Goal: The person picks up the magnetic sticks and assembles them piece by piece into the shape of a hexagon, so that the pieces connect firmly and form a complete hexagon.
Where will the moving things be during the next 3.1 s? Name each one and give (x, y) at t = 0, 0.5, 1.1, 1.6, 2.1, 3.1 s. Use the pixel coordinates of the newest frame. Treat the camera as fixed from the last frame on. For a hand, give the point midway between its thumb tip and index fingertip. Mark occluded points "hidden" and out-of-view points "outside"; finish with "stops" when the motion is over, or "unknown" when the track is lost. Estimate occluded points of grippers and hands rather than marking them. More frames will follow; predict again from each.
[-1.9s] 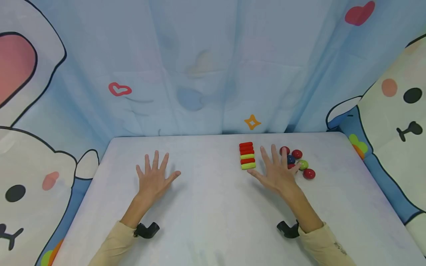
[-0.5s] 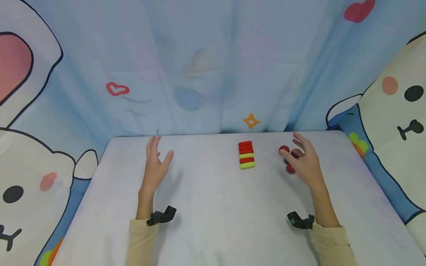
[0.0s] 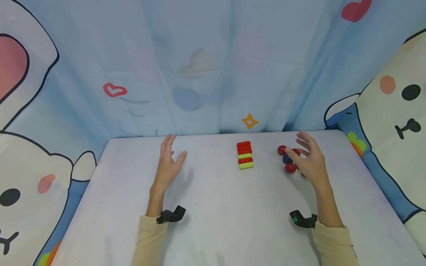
left hand: (194, 143) (210, 146) (230, 152) (238, 152) (252, 149) (252, 152)
right hand: (302, 139) (304, 140) (309, 145) (313, 148) (317, 155) (317, 171)

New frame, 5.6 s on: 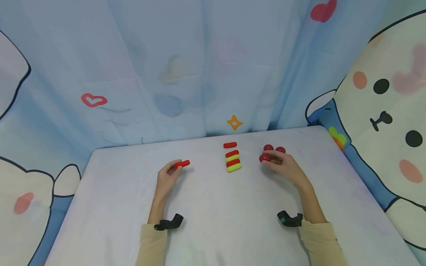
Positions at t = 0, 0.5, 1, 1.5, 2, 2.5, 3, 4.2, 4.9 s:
red magnetic stick: (182, 164) (177, 165) (179, 170) (182, 171) (185, 173) (188, 176) (188, 178) (190, 179) (191, 180)
red magnetic ball: (265, 158) (251, 154) (234, 158) (223, 165) (217, 169) (216, 171) (214, 171) (207, 175) (205, 177)
left hand: (196, 163) (189, 164) (192, 168) (197, 169) (199, 170) (204, 173) (204, 175) (207, 177) (209, 177)
right hand: (274, 156) (260, 151) (247, 153) (236, 159) (229, 164) (227, 165) (224, 166) (219, 171) (218, 173)

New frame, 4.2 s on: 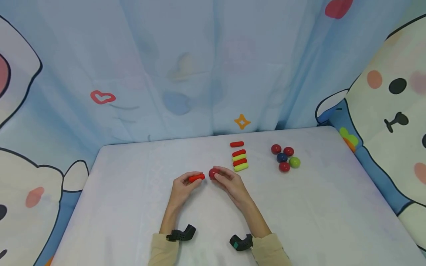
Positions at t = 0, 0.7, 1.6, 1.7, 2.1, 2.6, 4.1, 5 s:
red magnetic ball: (214, 174) (212, 176) (210, 176) (209, 175) (209, 176) (209, 176) (205, 180) (202, 178)
right hand: (226, 170) (224, 172) (223, 173) (223, 173) (224, 173) (225, 173) (223, 176) (255, 161)

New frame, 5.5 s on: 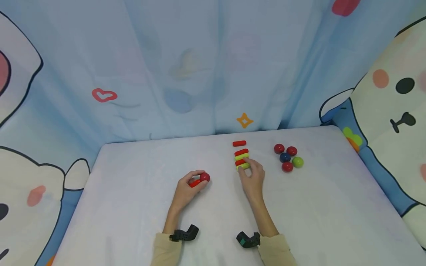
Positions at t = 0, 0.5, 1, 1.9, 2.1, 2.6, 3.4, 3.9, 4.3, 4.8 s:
red magnetic stick: (241, 162) (241, 162) (241, 162) (241, 164) (241, 167) (241, 161) (227, 170) (219, 176) (219, 177) (217, 178)
right hand: (253, 162) (252, 163) (249, 164) (247, 165) (248, 167) (247, 161) (233, 169) (227, 174) stops

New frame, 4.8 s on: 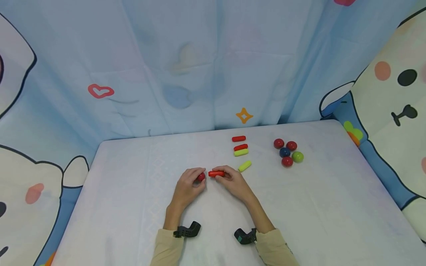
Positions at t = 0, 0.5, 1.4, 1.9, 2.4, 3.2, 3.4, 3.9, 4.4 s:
red magnetic stick: (216, 174) (216, 175) (203, 175) stops
right hand: (226, 172) (225, 173) (226, 172) (226, 172) (226, 172) (225, 172) (225, 172) (225, 171) (234, 166)

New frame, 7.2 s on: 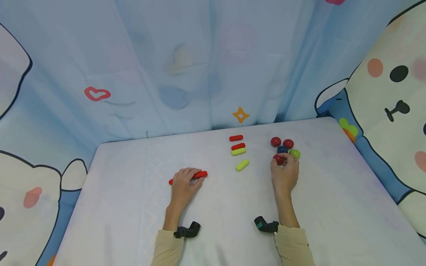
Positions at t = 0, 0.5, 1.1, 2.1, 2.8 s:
red magnetic ball: (278, 159) (276, 152) (239, 157) (220, 166) (217, 171)
right hand: (287, 156) (287, 149) (251, 154) (232, 163) (227, 169)

